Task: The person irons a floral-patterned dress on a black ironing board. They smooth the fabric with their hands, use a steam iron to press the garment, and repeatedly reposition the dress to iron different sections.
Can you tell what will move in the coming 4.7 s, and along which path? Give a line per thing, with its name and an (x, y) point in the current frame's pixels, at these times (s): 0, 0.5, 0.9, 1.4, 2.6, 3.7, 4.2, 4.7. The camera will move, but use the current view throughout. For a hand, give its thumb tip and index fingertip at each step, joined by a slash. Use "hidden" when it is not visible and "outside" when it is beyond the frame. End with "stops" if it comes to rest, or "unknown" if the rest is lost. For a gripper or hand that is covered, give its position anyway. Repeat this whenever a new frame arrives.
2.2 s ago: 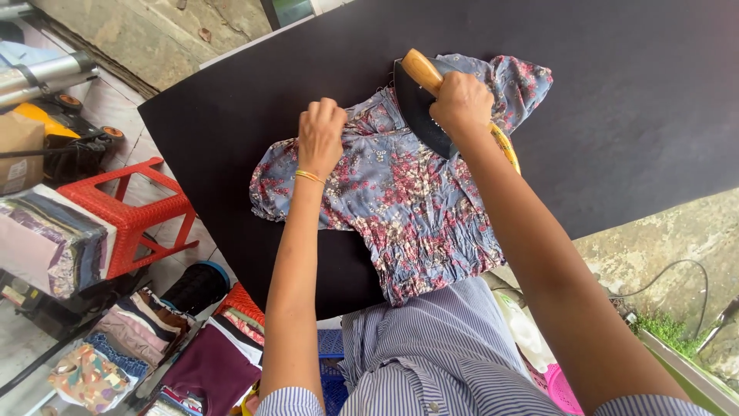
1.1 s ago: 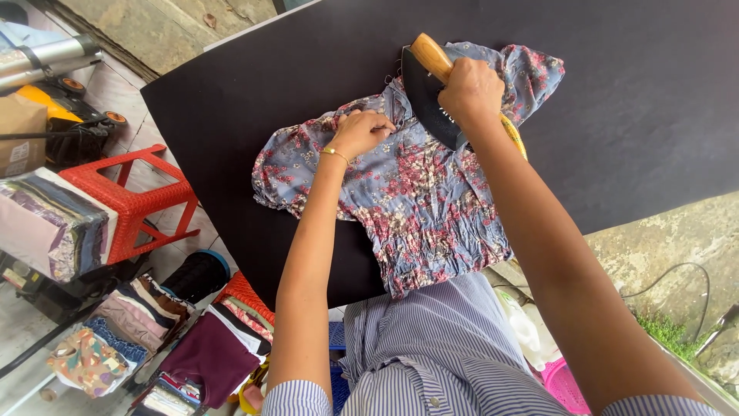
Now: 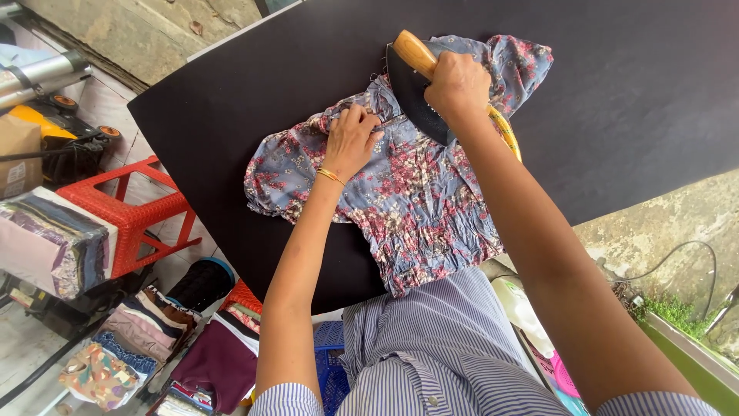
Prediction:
black steam iron with wooden handle: (424, 92) (423, 93) (426, 92) (413, 140) (403, 189) (427, 226) (442, 151) (342, 126)
blue-grey floral dress: (404, 176) (404, 178) (406, 176) (402, 188) (413, 149) (412, 168) (405, 183) (416, 174)
left hand: (377, 128)/(373, 127) (385, 140)/(372, 133) (368, 138)/(354, 128) (332, 119)/(322, 105) (301, 128)/(291, 131) (256, 192)/(241, 188) (331, 211)/(338, 224) (325, 214)/(334, 227)
right hand: (438, 87)/(443, 75) (437, 88)/(442, 75) (441, 87)/(445, 76) (428, 144)/(427, 131) (397, 194)/(405, 189) (431, 241)/(431, 226) (451, 162)/(451, 153) (349, 125)/(350, 118)

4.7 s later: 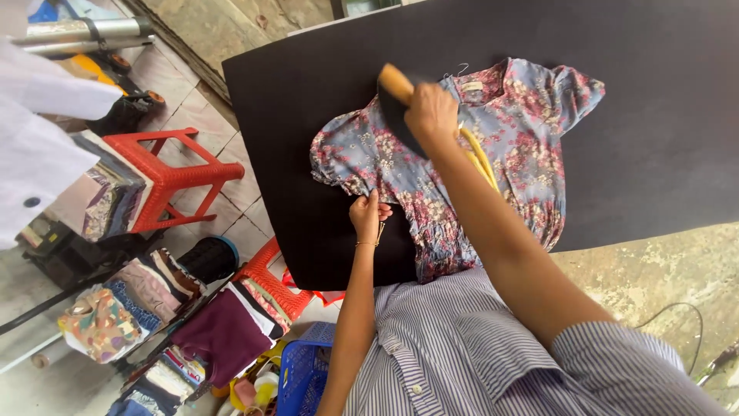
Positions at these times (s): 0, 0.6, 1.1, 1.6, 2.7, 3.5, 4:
black steam iron with wooden handle: (412, 112) (405, 157) (514, 167) (515, 142) (435, 165) (561, 185) (627, 146)
blue-grey floral dress: (468, 168) (468, 163) (452, 170) (458, 164) (472, 166) (453, 175) (450, 177)
left hand: (375, 190)/(380, 205) (374, 191)/(377, 201) (373, 192)/(376, 203) (408, 208)/(404, 221) (408, 230)/(404, 237) (389, 252)/(389, 256) (371, 256)/(365, 270)
right hand: (420, 112)/(420, 106) (403, 150)/(406, 150) (529, 173)/(530, 172) (532, 148)/(535, 142) (437, 174)/(438, 169) (582, 190)/(586, 186) (644, 152)/(689, 113)

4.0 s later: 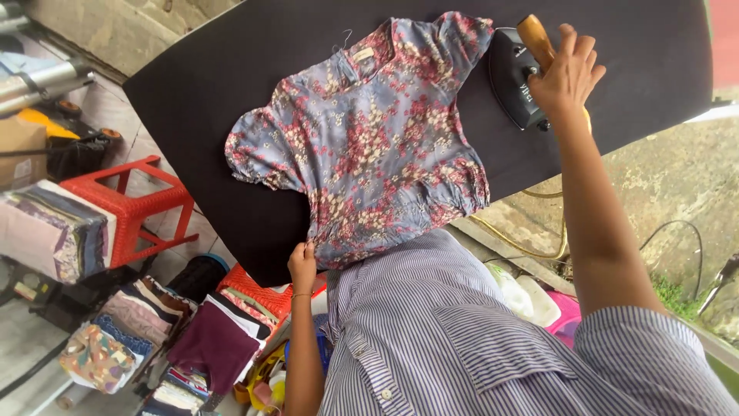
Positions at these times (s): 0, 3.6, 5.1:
black steam iron with wooden handle: (522, 76) (560, 84) (613, 88)
blue-grey floral dress: (372, 148) (394, 128) (462, 124)
left hand: (310, 242)/(308, 257) (263, 163)/(247, 155) (503, 101)/(509, 104)

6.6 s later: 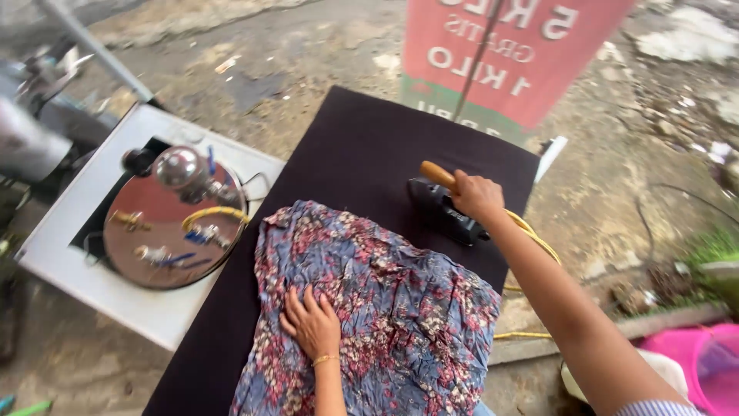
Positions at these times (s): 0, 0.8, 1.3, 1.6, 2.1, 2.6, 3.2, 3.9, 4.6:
black steam iron with wooden handle: (448, 208) (450, 205) (452, 205) (444, 212) (403, 266) (317, 294) (311, 251) (302, 230) (393, 217)
right hand: (453, 193)/(461, 188) (461, 196)/(461, 192) (463, 197)/(461, 194) (450, 200)/(447, 194) (426, 263)/(424, 255) (322, 301)/(324, 303) (319, 244)/(319, 244) (307, 220)/(310, 210) (403, 202)/(402, 196)

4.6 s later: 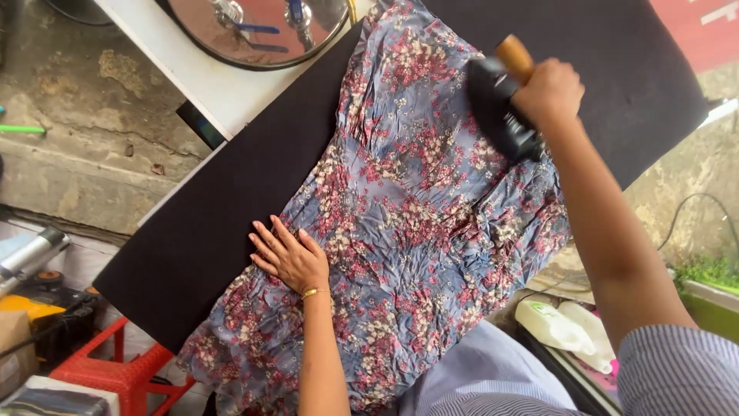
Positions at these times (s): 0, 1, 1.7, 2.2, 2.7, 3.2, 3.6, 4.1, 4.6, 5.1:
black steam iron with wooden handle: (508, 106) (340, 180) (242, 299) (414, 178) (335, 341) (340, 342) (513, 190) (450, 248) (449, 200) (502, 95)
blue-grey floral dress: (393, 231) (386, 244) (386, 229) (379, 238) (384, 217) (378, 227) stops
left hand: (300, 231)/(272, 217) (202, 333)/(200, 337) (186, 347)/(193, 351) (258, 402)/outside outside outside (288, 340)/(255, 343) (284, 341)/(252, 343) (282, 346)/(253, 341) (280, 342)/(246, 343)
right hand: (532, 93)/(533, 85) (356, 165)/(360, 146) (246, 300)/(247, 298) (431, 165)/(438, 151) (350, 360)/(350, 344) (344, 349)/(340, 347) (536, 179)/(541, 173) (459, 254)/(462, 252) (461, 195)/(462, 191) (522, 78)/(522, 70)

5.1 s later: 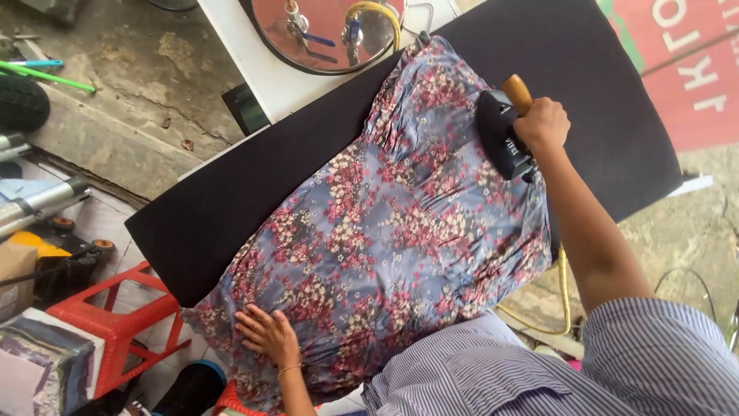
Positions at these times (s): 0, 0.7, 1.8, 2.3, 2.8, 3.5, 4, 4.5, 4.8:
black steam iron with wooden handle: (508, 133) (465, 80) (564, 93) (564, 93) (564, 93) (564, 93) (564, 93) (550, 79) (562, 125)
blue-grey floral dress: (387, 237) (387, 237) (387, 233) (387, 254) (395, 206) (371, 197) (371, 199) (361, 204) (367, 209)
left hand: (275, 309)/(244, 304) (311, 236)/(305, 223) (296, 270)/(267, 265) (246, 267)/(241, 264) (272, 246)/(247, 243) (282, 351)/(285, 344) (290, 386)/(300, 369) (320, 354)/(319, 351) (306, 360)/(315, 359)
right hand: (527, 122)/(528, 116) (470, 70)/(473, 67) (547, 183)/(562, 173) (543, 141)/(550, 136) (498, 78)/(520, 38) (606, 185)/(614, 180) (603, 187)/(602, 166) (574, 84)/(574, 74) (579, 124)/(580, 114)

